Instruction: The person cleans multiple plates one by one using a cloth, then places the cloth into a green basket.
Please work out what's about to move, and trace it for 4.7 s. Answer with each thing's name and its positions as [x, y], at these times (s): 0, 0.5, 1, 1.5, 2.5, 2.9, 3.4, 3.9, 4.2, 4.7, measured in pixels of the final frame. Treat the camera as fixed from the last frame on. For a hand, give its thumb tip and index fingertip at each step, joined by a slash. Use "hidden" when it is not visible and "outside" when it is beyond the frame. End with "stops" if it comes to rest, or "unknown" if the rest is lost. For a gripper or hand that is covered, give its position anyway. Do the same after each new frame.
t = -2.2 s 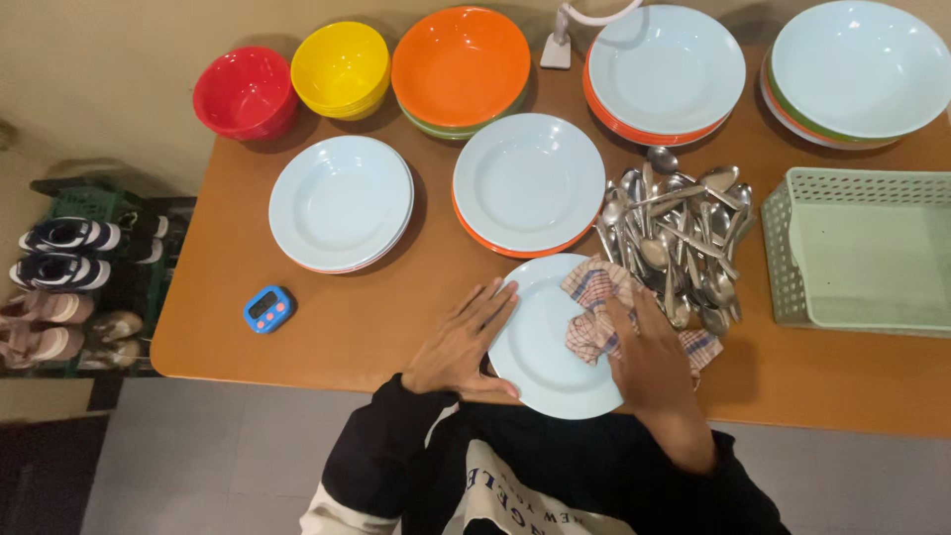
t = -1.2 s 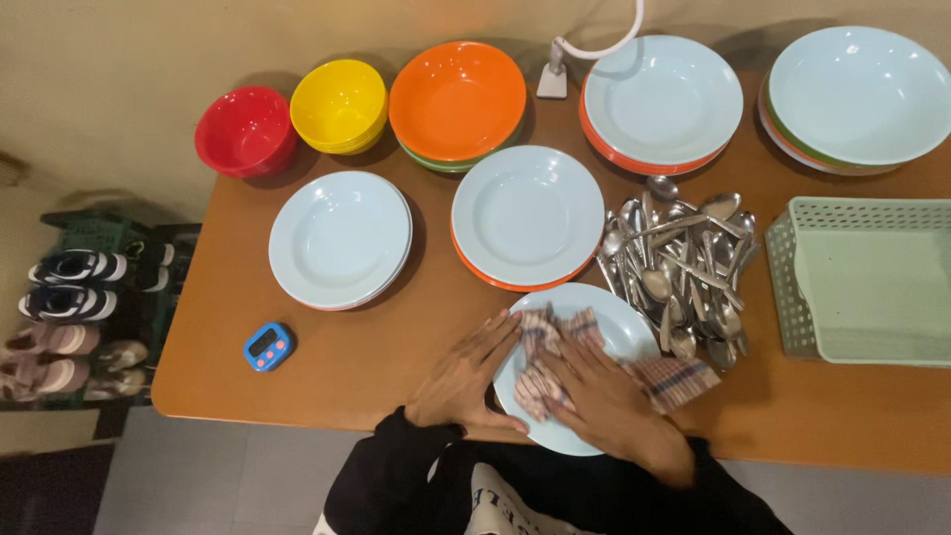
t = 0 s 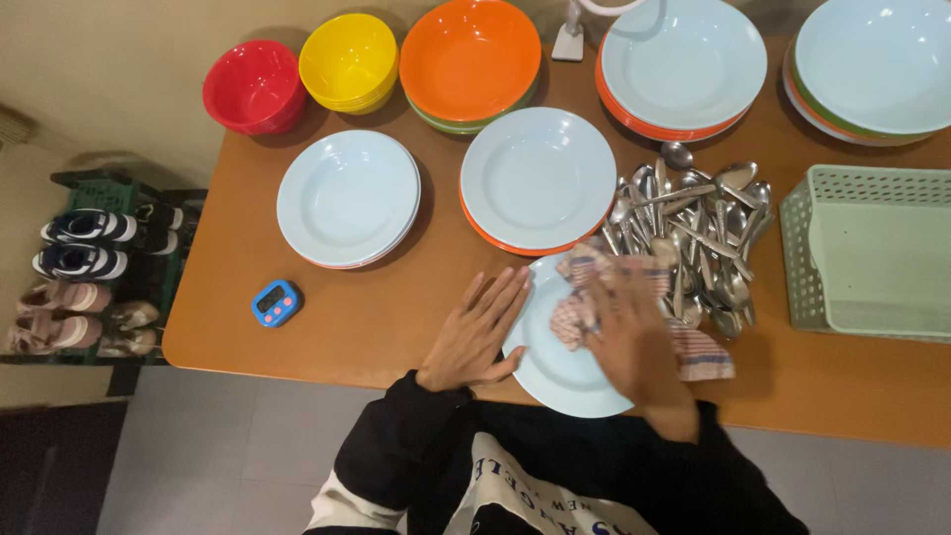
checkered cloth: [612, 302] [588, 306] [582, 318] [607, 312] [616, 396] [654, 362] [639, 333] [581, 361] [621, 316] [603, 390]
left hand: [525, 345]/[526, 281] [522, 348]/[523, 281] [518, 346]/[522, 280] [515, 345]/[518, 279] [502, 345]/[510, 277] [528, 384]/[547, 314] [533, 396]/[537, 315] [530, 389]/[522, 300] [534, 392]/[525, 305] [525, 386]/[531, 314]
right hand: [579, 328]/[585, 282] [568, 342]/[564, 289] [585, 337]/[573, 305] [602, 333]/[587, 293] [626, 430]/[584, 408] [657, 398]/[644, 356] [642, 376]/[647, 325] [579, 401]/[549, 363] [602, 348]/[599, 303] [609, 429]/[580, 384]

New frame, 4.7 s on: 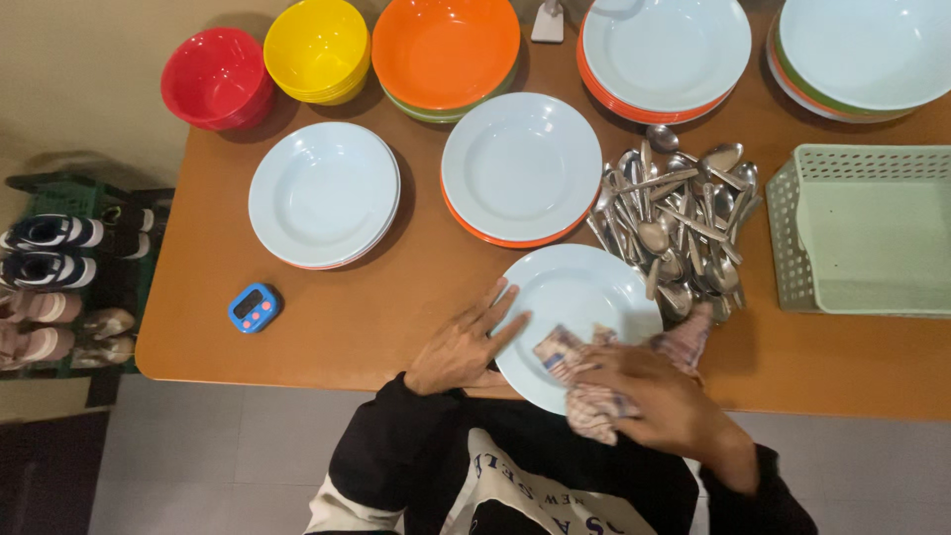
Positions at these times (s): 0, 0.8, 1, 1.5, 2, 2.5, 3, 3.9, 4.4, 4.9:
light blue plate: [576, 328] [565, 343] [571, 316] [583, 310] [555, 318] [559, 306] [565, 305] [563, 316] [557, 319] [553, 332]
checkered cloth: [599, 377] [664, 338] [686, 339] [680, 328] [652, 313] [578, 298] [590, 275] [556, 306] [609, 367] [577, 355]
left hand: [521, 377]/[524, 305] [489, 333]/[519, 315] [488, 293]/[520, 300] [503, 321]/[523, 282] [494, 313]/[509, 277] [486, 302]/[502, 265] [494, 308]/[510, 270] [485, 307]/[486, 268] [486, 305]/[483, 264] [489, 308]/[474, 259]
right hand: [606, 417]/[576, 373] [664, 366]/[677, 325] [682, 335]/[689, 309] [687, 302]/[703, 298] [647, 327]/[668, 284] [556, 340]/[565, 286] [584, 301]/[601, 252] [501, 343]/[511, 283] [586, 391]/[589, 351] [570, 398]/[576, 343]

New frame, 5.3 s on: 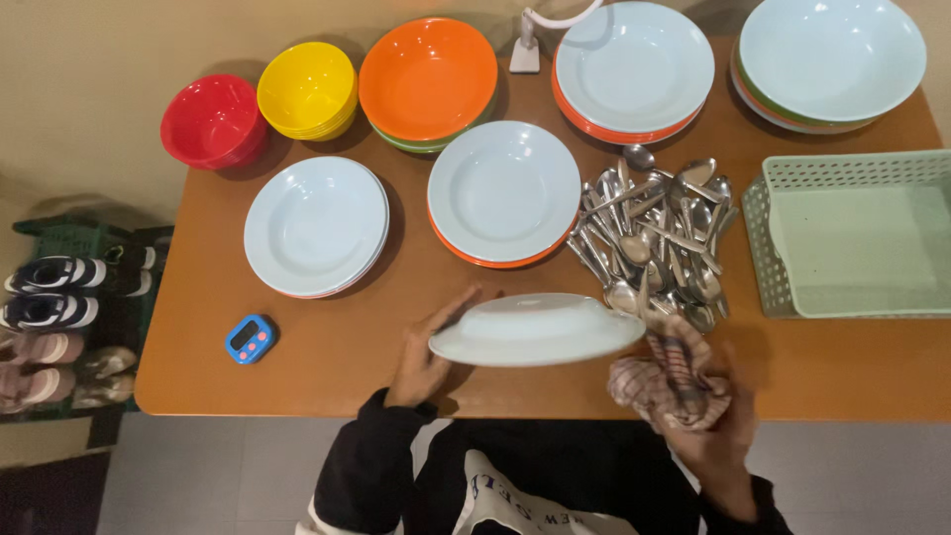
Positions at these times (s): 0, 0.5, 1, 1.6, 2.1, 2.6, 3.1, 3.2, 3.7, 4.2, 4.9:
light blue plate: [536, 330] [546, 306] [595, 348] [824, 314] [842, 260] [849, 293] stops
checkered cloth: [669, 379] [797, 340] [814, 314] outside outside outside [499, 274] [446, 248] [414, 279] [540, 290] [577, 321]
green plastic basket: [859, 235] [859, 235] [864, 214] outside outside outside [383, 188] [307, 195] [113, 259] [139, 253] [153, 261]
left hand: [465, 331]/[466, 283] [487, 361]/[487, 339] [524, 371]/[531, 360] [756, 306]/[755, 261] [768, 259]/[743, 225] [644, 275]/[651, 254] [336, 296]/[311, 258] [271, 305]/[256, 275] [65, 386]/[75, 367] [62, 337]/[79, 322] [49, 336]/[77, 323]
right hand: [686, 390]/[686, 352] [778, 361]/[830, 329] [813, 331]/[841, 289] outside unknown

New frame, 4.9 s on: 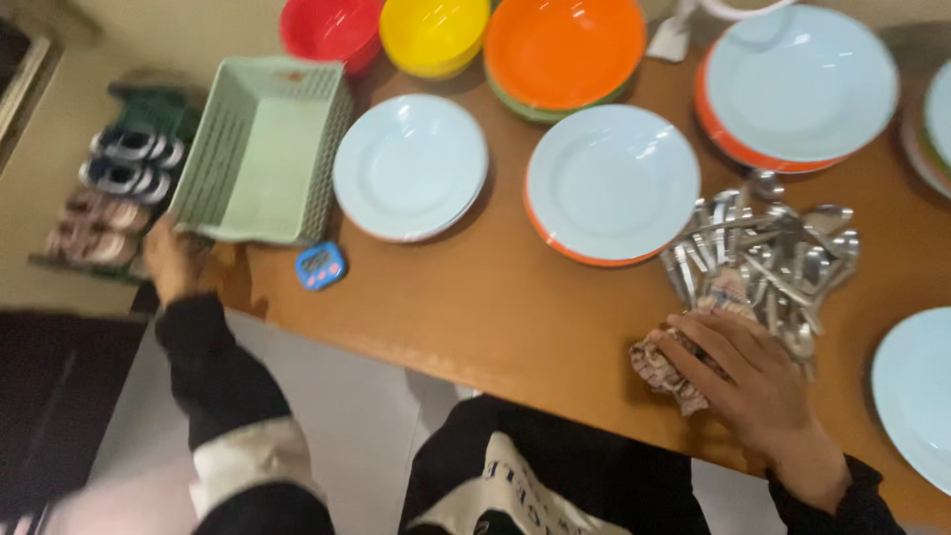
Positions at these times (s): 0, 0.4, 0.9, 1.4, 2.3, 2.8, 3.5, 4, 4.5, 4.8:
light blue plate: [612, 183] [612, 183] [612, 183] [617, 177] [625, 354] [616, 362] [629, 371] stops
checkered cloth: [691, 349] [724, 365] [730, 384] [795, 398] [815, 397] [740, 375] [700, 363] [656, 370] [637, 376] [645, 387]
green plastic basket: [264, 152] [295, 143] stops
left hand: [161, 197]/[184, 192] [490, 258]/[479, 231] [653, 390]/[689, 359] [591, 260]/[613, 230] [587, 422]/[593, 417] [574, 423]/[585, 414] [579, 395]/[592, 315] [581, 395]/[588, 302] [576, 405]/[585, 299] [579, 405]/[589, 302]
right hand: [702, 367]/[662, 330] [731, 399]/[744, 347] [701, 422]/[709, 368] [773, 432]/[799, 383] [778, 421]/[831, 385] [712, 412]/[731, 362] [667, 405]/[681, 334] [632, 408]/[637, 339] [650, 414]/[632, 369] [611, 445]/[660, 359]

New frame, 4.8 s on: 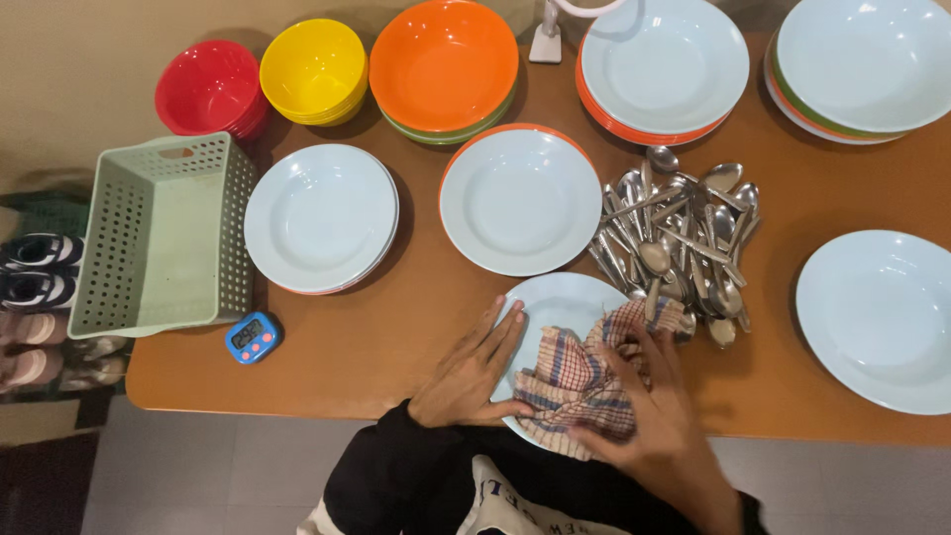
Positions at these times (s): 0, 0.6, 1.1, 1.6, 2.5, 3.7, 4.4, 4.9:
light blue plate: [571, 361] [569, 361] [575, 354] [578, 349] [573, 348] [571, 342] [583, 353] [580, 357]
checkered cloth: [587, 379] [550, 328] [534, 342] [530, 335] [614, 348] [595, 343] [575, 357] [580, 390]
left hand: [534, 414]/[517, 312] [522, 368]/[501, 302] [493, 331]/[493, 331] [495, 332]/[496, 332] [490, 337]/[497, 335] [488, 331]/[494, 331] [512, 387]/[515, 311] [486, 352]/[506, 314]
right hand: [572, 445]/[592, 349] [532, 373]/[529, 312] [530, 389]/[525, 311] [524, 381]/[526, 292] [579, 381]/[567, 314] [568, 374]/[564, 317] [555, 390]/[548, 316] [558, 412]/[533, 342]

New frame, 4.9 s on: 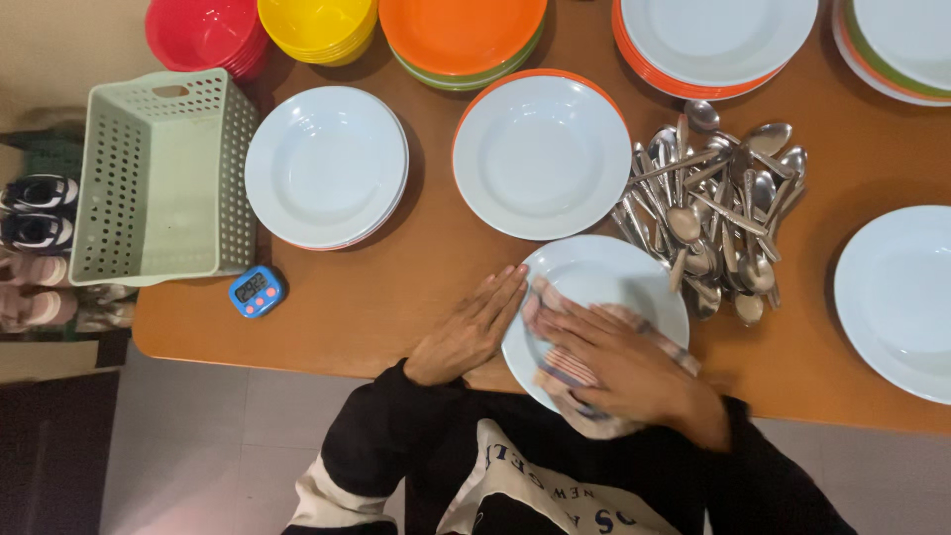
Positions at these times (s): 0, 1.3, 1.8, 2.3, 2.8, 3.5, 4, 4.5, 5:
light blue plate: [594, 328] [589, 332] [589, 335] [547, 291] [546, 341] [544, 346] [552, 345] [581, 334] [565, 330]
checkered cloth: [591, 360] [562, 356] [572, 378] [690, 342] [644, 341] [630, 321] [613, 316] [513, 317] [585, 292]
left hand: [495, 317]/[517, 279] [487, 326]/[512, 284] [488, 336]/[511, 289] [464, 324]/[481, 309] [453, 305]/[485, 310] [474, 322]/[484, 300] [483, 349]/[494, 308] [507, 335]/[508, 322] [488, 321]/[499, 316]
right hand: [568, 381]/[545, 309] [566, 394]/[551, 351] [585, 427]/[559, 377] [677, 385]/[690, 312] [636, 340]/[644, 290] [636, 319]/[648, 283] [612, 323]/[644, 264] [521, 364]/[518, 296] [574, 321]/[580, 274]

